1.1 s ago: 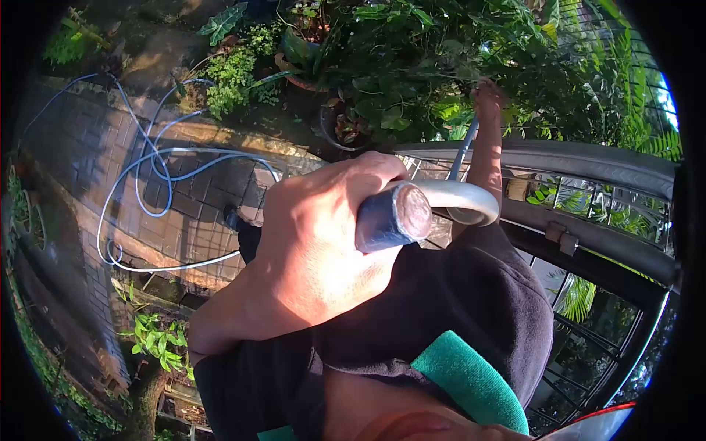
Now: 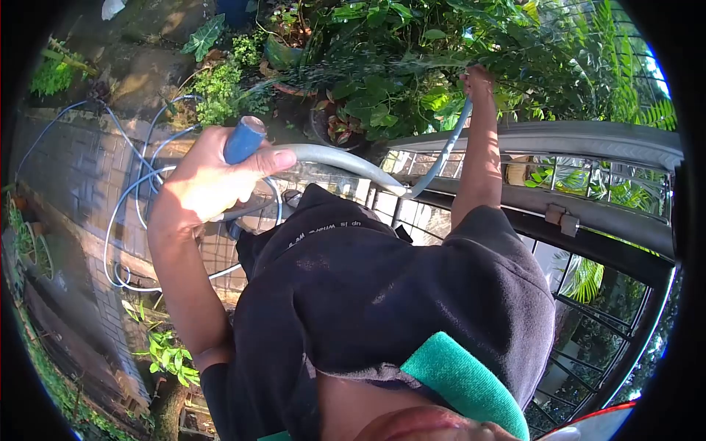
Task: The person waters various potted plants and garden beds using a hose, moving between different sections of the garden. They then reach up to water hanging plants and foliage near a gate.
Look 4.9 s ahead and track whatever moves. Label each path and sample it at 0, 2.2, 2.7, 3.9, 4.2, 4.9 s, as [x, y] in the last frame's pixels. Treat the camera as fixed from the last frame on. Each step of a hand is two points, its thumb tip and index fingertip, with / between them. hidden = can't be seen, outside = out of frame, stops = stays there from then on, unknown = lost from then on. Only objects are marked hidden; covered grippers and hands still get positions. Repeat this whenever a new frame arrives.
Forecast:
blue and white garden hose: [381, 180] [440, 283] [364, 336] [385, 173] [370, 158] [348, 171]
blue-handled metal tool: [243, 141] [178, 264] [126, 344] [142, 132] [141, 120] [161, 125]
left hand: [290, 156]/[265, 166] [231, 298]/[214, 273] [159, 361]/[146, 347] [169, 152]/[148, 147] [166, 135]/[149, 133] [188, 135]/[166, 128]
right hand: [465, 67]/[466, 66] [635, 141]/[633, 134] [609, 154]/[609, 143] [520, 30]/[515, 30] [484, 14]/[477, 11] [399, 34]/[395, 32]

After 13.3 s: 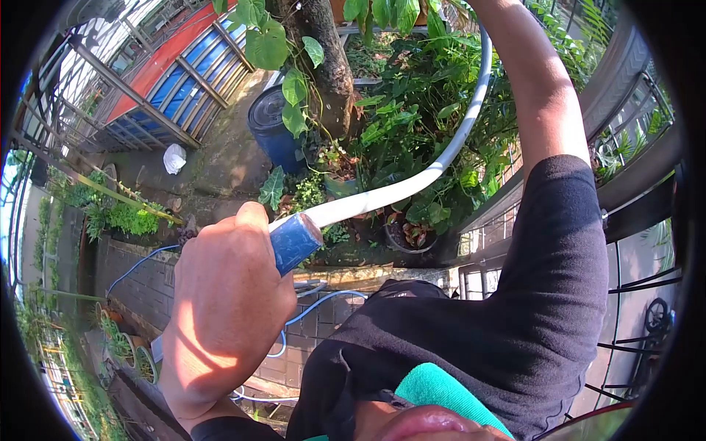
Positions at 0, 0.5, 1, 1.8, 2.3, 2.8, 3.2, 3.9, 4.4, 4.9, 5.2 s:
blue and white garden hose: hidden hidden [394, 285] [396, 288] [406, 283] [409, 288] [405, 279] [329, 340] [305, 385] [333, 373] [336, 351]
blue-handled metal tool: hidden hidden [304, 306] [311, 308] [307, 291] [308, 287] [322, 289] [242, 334] [206, 368] [218, 342] [222, 315]

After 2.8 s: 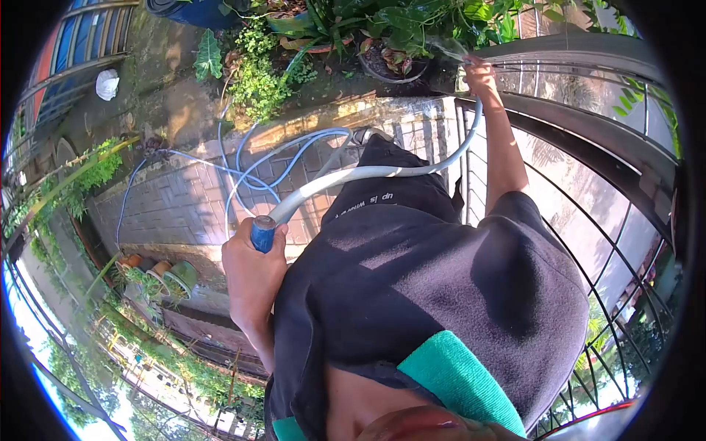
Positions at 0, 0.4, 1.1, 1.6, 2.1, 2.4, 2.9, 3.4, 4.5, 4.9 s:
blue and white garden hose: [403, 172] [397, 192] [310, 300] [304, 331] [328, 303] [325, 276] [278, 258] [220, 237] [235, 234] [306, 289]
blue-handled metal tool: [263, 234] [282, 232] [224, 290] [213, 326] [207, 310] [193, 309] [164, 254] [146, 224] [145, 221] [207, 224]
left hand: [283, 229]/[271, 234] [299, 233]/[282, 232] [236, 300]/[231, 287] [226, 326]/[225, 320] [225, 309]/[221, 303] [223, 300]/[216, 292] [192, 259]/[188, 248] [157, 229]/[156, 225] [168, 232]/[167, 225] [231, 238]/[221, 232]
right hand: [465, 67]/[462, 58] [473, 9]/outside [533, 25]/outside [488, 212]/[495, 162] [464, 163]/[463, 138] [436, 136]/[434, 124] [429, 127]/[433, 111] [325, 119]/[333, 100] [376, 169]/[385, 151] [424, 299]/[430, 294]

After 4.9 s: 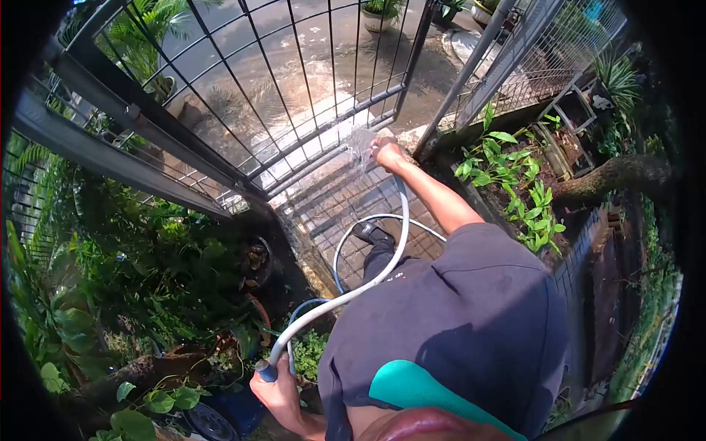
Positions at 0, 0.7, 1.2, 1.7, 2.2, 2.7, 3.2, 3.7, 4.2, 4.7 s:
blue and white garden hose: [375, 280] [428, 125] [424, 139] [432, 149] [445, 149] [453, 141] [453, 130] [460, 119] [454, 119] [453, 121]
blue-handled metal tool: [267, 372] [333, 156] [328, 182] [328, 222] [349, 222] [362, 213] [373, 188] [386, 176] [378, 177] [377, 176]
left hand: [285, 356]/[284, 364] [355, 155]/[344, 158] [346, 176]/[334, 181] [346, 212]/[335, 212] [366, 211]/[356, 211] [379, 205]/[366, 202] [389, 180]/[377, 177] [402, 170]/[390, 168] [390, 171]/[381, 171] [387, 170]/[382, 169]
right hand: [374, 150]/[369, 147] [465, 46]/[464, 43] [465, 45]/[464, 40] [469, 37]/[466, 33] [482, 32]/[480, 28] [485, 28]/[483, 24] [484, 22]/[483, 18] [485, 18]/[483, 14] stops

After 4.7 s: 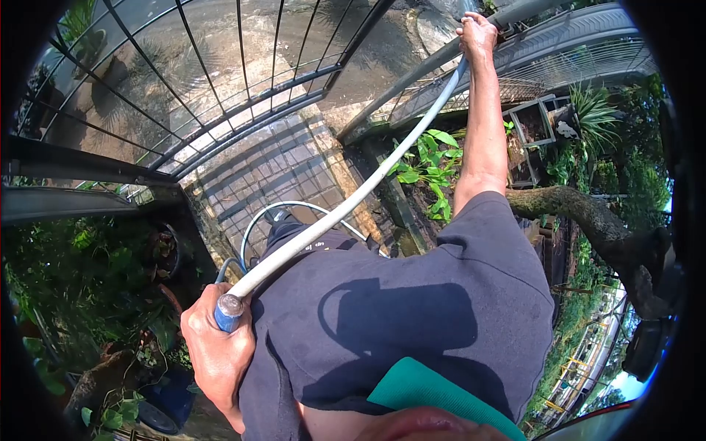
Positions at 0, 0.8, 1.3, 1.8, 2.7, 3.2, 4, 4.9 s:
blue and white garden hose: [364, 190] [331, 207] [326, 191] [335, 171] [340, 159] [336, 160] [321, 146] [354, 142]
blue-handled metal tool: [228, 313] [222, 306] [227, 301] [242, 267] [240, 249] [243, 243] [213, 236] [221, 186]
left hand: [242, 301]/[236, 299] [238, 295]/[229, 293] [244, 288]/[234, 287] [260, 252]/[249, 252] [265, 237]/[256, 234] [265, 231]/[254, 231] [237, 221]/[224, 217] [265, 180]/[248, 191]
right hand: [465, 19]/[466, 14] [381, 19]/[381, 15] [378, 19]/[375, 15] [374, 14]/[372, 10] [376, 6]/[376, 3] [372, 4]/[372, 1] outside outside

